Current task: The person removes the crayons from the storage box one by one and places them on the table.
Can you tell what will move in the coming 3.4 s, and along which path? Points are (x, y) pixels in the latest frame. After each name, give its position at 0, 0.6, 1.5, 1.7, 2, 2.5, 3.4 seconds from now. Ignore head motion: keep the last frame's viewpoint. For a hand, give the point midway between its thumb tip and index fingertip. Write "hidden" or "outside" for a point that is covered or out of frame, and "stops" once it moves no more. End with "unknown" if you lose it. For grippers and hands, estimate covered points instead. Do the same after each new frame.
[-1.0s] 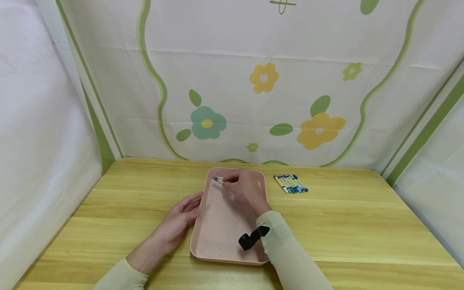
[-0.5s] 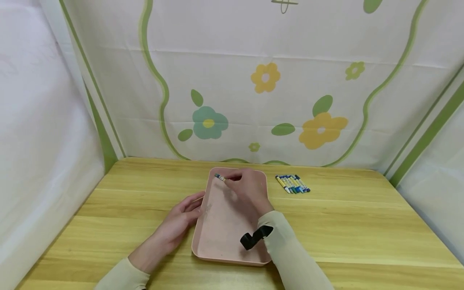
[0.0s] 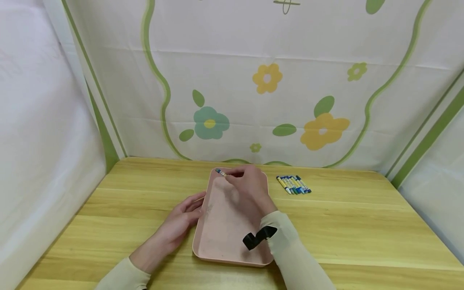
blue-green crayon with paper wrapper: (222, 173) (236, 168) (269, 162) (276, 161) (285, 163) (297, 164) (304, 177)
right hand: (224, 175) (238, 170) (273, 165) (280, 164) (289, 165) (302, 166) (309, 180)

